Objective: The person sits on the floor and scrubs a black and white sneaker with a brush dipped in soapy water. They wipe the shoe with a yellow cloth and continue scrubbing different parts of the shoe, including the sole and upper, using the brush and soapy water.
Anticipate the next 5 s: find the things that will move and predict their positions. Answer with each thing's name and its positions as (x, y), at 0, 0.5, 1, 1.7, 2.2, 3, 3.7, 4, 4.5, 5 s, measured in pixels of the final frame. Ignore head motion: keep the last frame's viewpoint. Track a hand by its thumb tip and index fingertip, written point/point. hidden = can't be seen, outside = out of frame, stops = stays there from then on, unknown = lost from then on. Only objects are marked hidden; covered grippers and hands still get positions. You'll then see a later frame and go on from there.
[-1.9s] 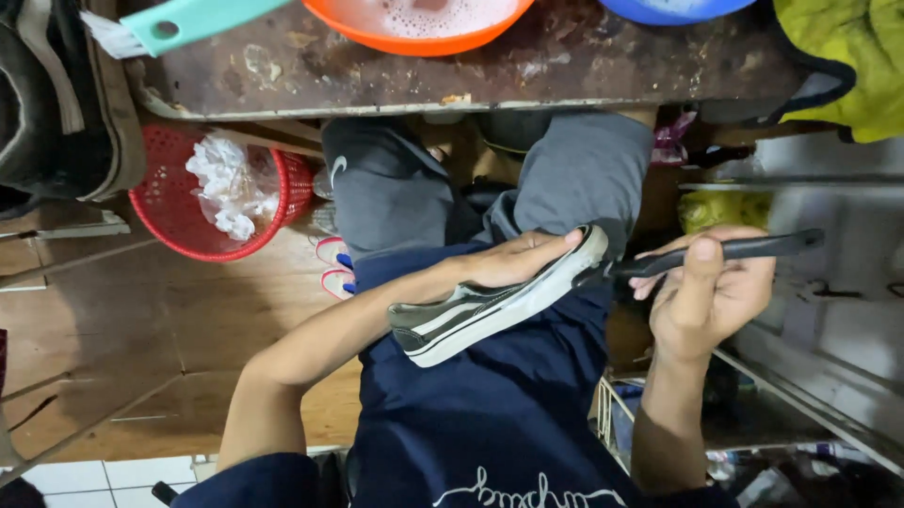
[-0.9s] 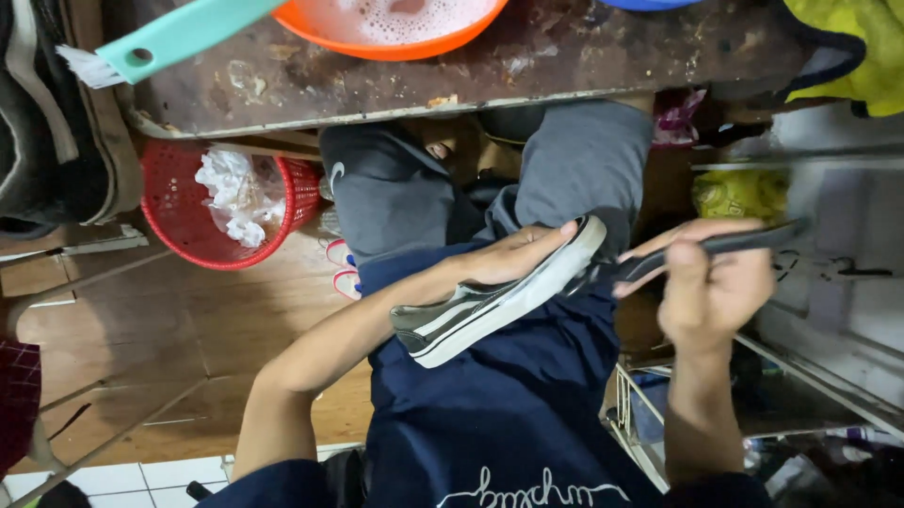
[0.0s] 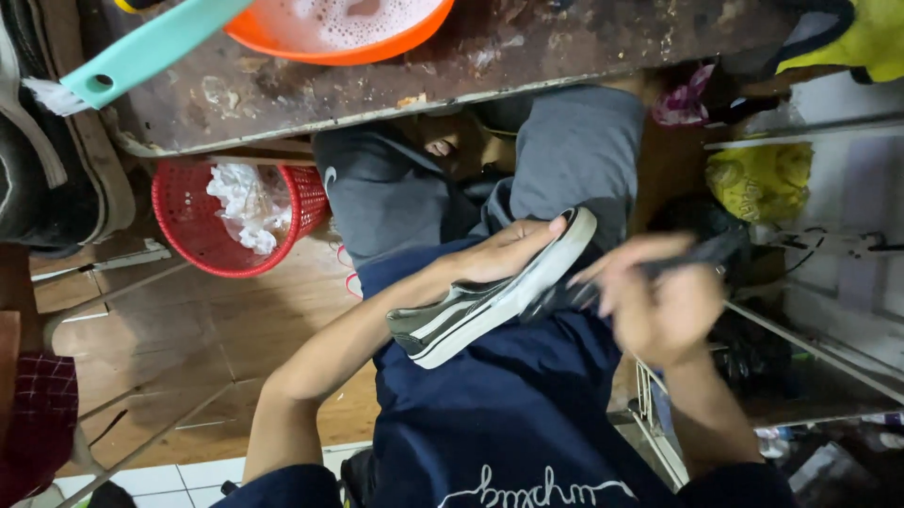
black scrubbing brush: (643, 274) (624, 295) (623, 278) (629, 261) (617, 273) (612, 268) (632, 262) (604, 304) (587, 288) (605, 273)
left hand: (562, 222)/(553, 264) (560, 217)/(543, 261) (564, 223)/(547, 262) (558, 228)/(550, 262) (560, 223)/(553, 263) (572, 236)/(568, 263) (575, 245)/(566, 265) (571, 238)/(575, 256) (571, 242)/(565, 260) (576, 250)/(570, 259)
right hand: (620, 257)/(626, 257) (614, 271)/(622, 265) (618, 254)/(619, 249) (616, 229)/(620, 237) (624, 241)/(619, 244) (598, 243)/(608, 243) (622, 233)/(630, 234) (588, 273)/(601, 274) (569, 283)/(580, 278) (587, 263)/(598, 255)

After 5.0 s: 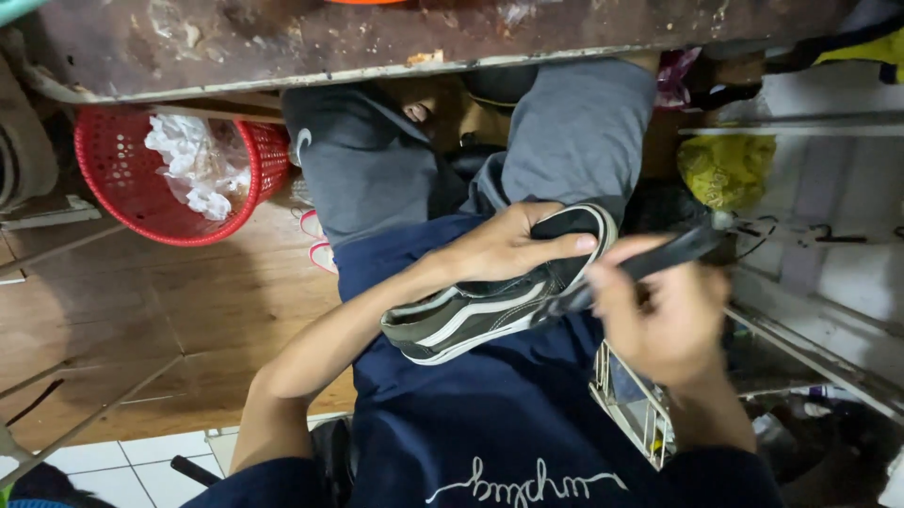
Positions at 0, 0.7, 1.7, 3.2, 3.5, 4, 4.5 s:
black and white sneaker: (501, 292) (502, 290) (518, 292) (520, 294) (520, 299) stops
black scrubbing brush: (627, 271) (612, 301) (668, 265) (666, 270) (688, 265) (683, 261) (681, 269)
left hand: (590, 242)/(578, 250) (592, 242)/(571, 252) (609, 252)/(591, 254) (610, 244)/(586, 253) (612, 244)/(583, 254) stops
right hand: (608, 258)/(619, 251) (619, 277)/(621, 282) (670, 244)/(672, 241) (677, 243)/(674, 242) (685, 244)/(678, 246) (692, 236)/(679, 248) (674, 248)/(665, 252)

